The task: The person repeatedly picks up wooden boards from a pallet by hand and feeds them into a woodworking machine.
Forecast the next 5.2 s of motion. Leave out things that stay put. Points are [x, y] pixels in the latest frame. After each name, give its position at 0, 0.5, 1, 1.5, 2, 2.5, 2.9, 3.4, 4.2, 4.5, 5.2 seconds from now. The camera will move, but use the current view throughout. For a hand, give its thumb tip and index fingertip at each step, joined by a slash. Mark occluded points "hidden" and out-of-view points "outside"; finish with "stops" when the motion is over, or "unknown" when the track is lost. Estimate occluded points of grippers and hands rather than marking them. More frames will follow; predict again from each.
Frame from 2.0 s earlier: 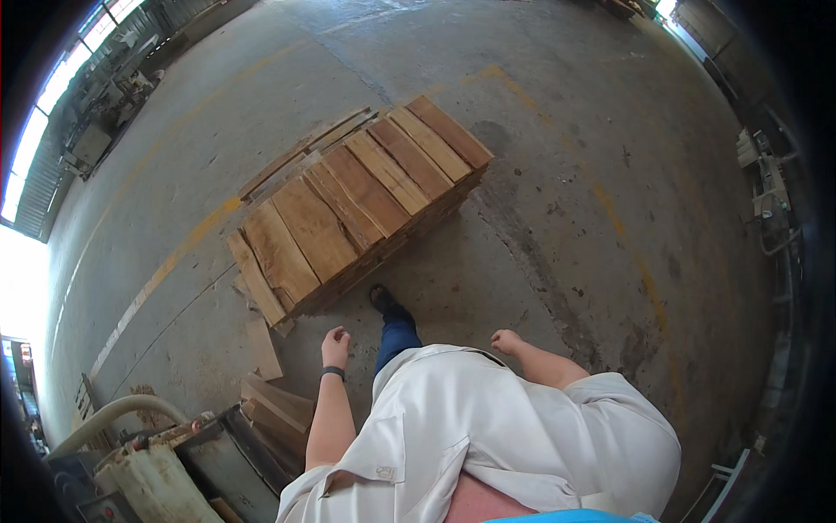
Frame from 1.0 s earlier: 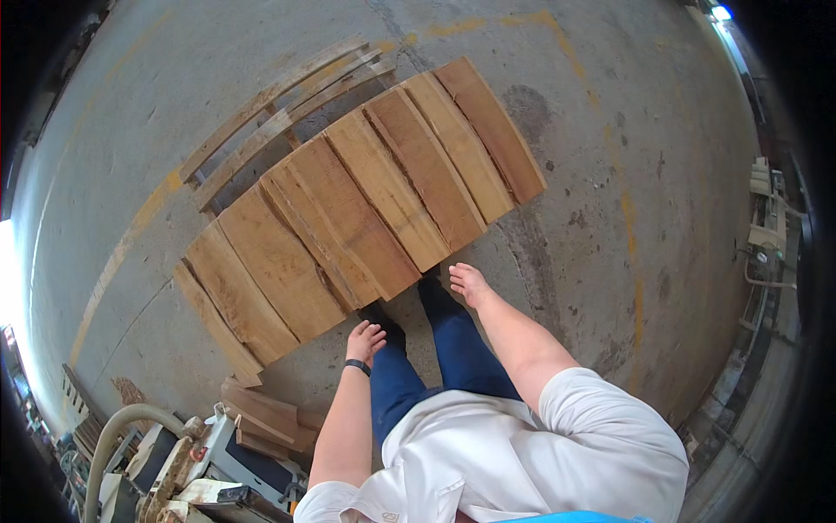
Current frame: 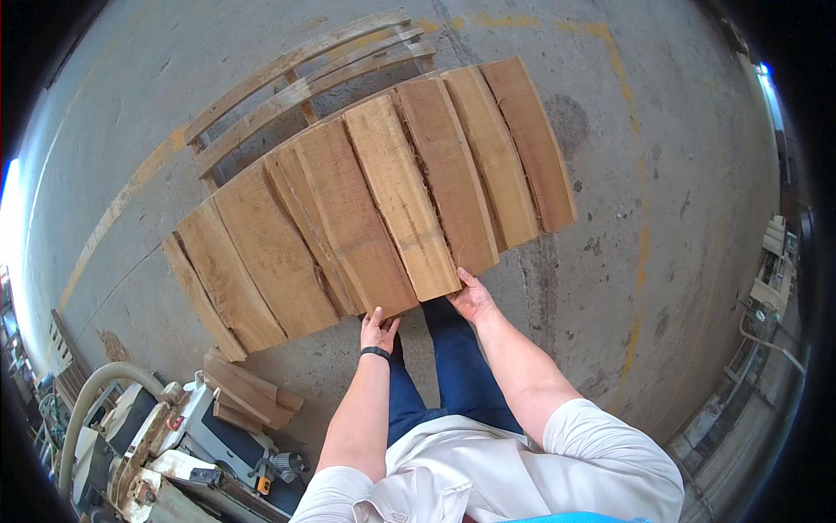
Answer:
reddish-brown board with a grey stripe: [354, 220] [346, 227] [338, 230] [310, 195] [277, 212] [300, 369] [277, 418] [261, 518] outside outside outside
pale yellow board with a grey stripe: [401, 197] [397, 202] [398, 198] [377, 158] [376, 177] [421, 354] [425, 348] [305, 445] [254, 512] [254, 510] [260, 521]
brown bark-edged board: [448, 177] [440, 176] [438, 173] [432, 127] [432, 144] [476, 315] [475, 322] [307, 448] [237, 519] [237, 513] [240, 520]
left hand: [378, 308]/[374, 307] [368, 313]/[367, 311] [360, 319]/[359, 313] [308, 260]/[316, 248] [283, 265]/[292, 259] [308, 398]/[316, 385] [306, 455]/[306, 440] outside/[310, 519] outside outside outside/[315, 520]
right hand: [458, 269]/[453, 263] [448, 273]/[455, 267] [457, 253]/[454, 253] [454, 193]/[457, 175] [471, 205]/[474, 187] [498, 361]/[503, 339] [492, 351]/[497, 329] [410, 471]/[398, 436] outside/[267, 511] [271, 512]/[274, 503] [290, 522]/[277, 509]

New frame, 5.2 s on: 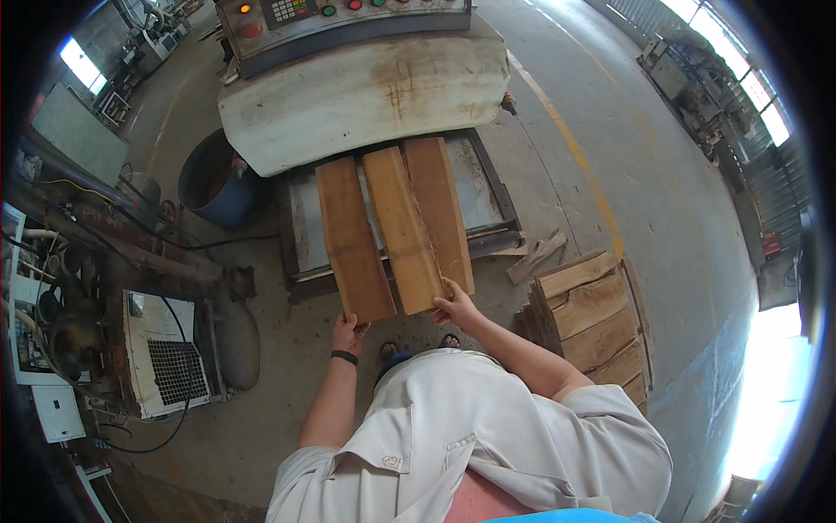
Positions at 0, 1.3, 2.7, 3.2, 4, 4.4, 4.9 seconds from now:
reddish-brown board with a grey stripe: [353, 241] [340, 240] [348, 233] [344, 230] [337, 199] [331, 189] [329, 181]
pale yellow board with a grey stripe: [404, 231] [385, 231] [391, 224] [385, 222] [376, 196] [372, 184] [368, 177]
brown bark-edged board: [440, 216] [436, 216] [432, 213] [432, 207] [418, 179] [412, 166] [407, 164]
left hand: [354, 311]/[355, 305] [336, 313]/[325, 295] [347, 305]/[337, 285] [365, 313]/[363, 280] [354, 252]/[351, 227] [346, 231]/[345, 207] [345, 212]/[343, 189]
right hand: [434, 299]/[440, 283] [413, 314]/[401, 288] [458, 277]/[475, 251] [424, 299]/[414, 267] unknown

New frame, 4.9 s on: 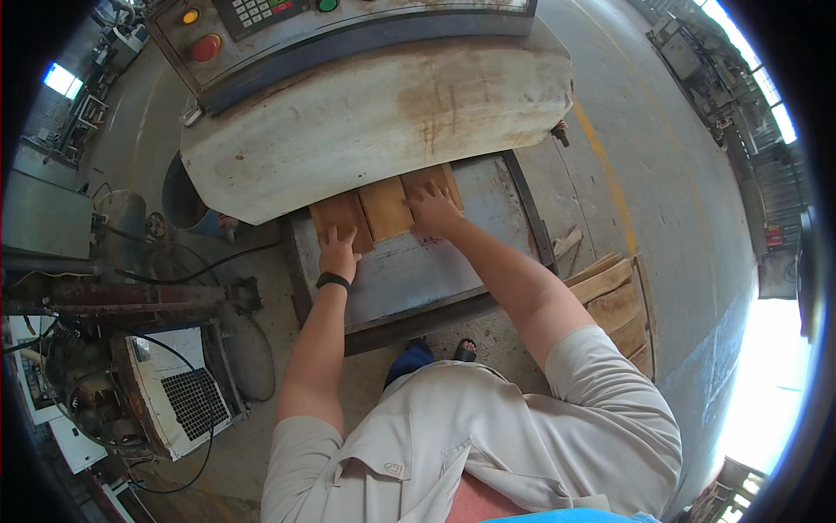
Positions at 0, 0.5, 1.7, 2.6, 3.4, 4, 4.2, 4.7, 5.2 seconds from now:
narrow tan board: [627, 436] [627, 436] [627, 436] [627, 436] [627, 436] [629, 443] [631, 439] [631, 439] [617, 450]
left hand: [363, 255]/[357, 226] [366, 257]/[354, 239] [517, 357]/[527, 345] [571, 451]/[576, 446] [607, 430]/[609, 424] [589, 442]/[590, 435] [591, 440]/[592, 434] [586, 439]/[587, 432] [577, 400]/[561, 396]
right hand: [420, 223]/[410, 198] [421, 208]/[424, 206] [496, 444]/[497, 442] [498, 478]/[499, 476] [578, 464]/[579, 468] [596, 450]/[601, 459] [597, 447]/[603, 457] [601, 456]/[602, 460] [591, 469]/[594, 474]

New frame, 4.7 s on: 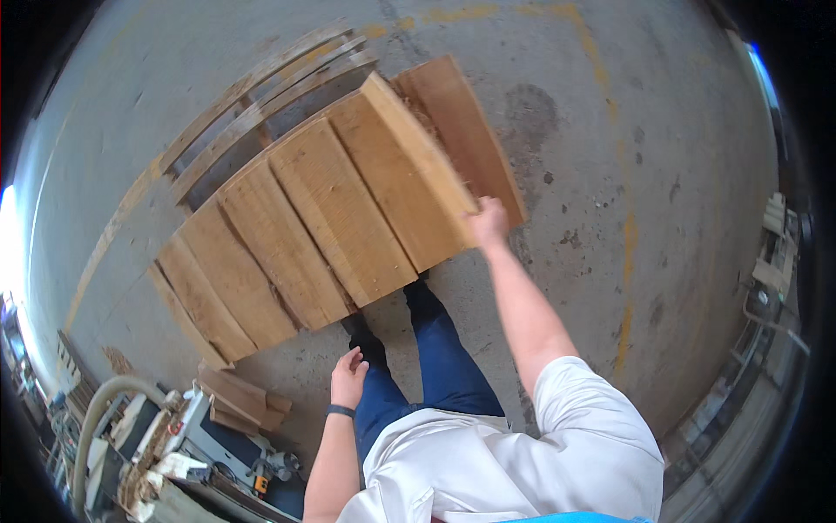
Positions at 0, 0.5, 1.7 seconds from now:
narrow tan board: [421, 154] [468, 156] [437, 272]
dark reddish board: [466, 137] [466, 137] [466, 258]
wide tan rough-edged board: [282, 246] [284, 244] [255, 299]
left hand: [364, 364]/[357, 350] [326, 320]/[332, 325] [271, 368]/[262, 343]
right hand: [464, 217]/[479, 203] [504, 207]/[523, 188] [461, 323]/[465, 305]

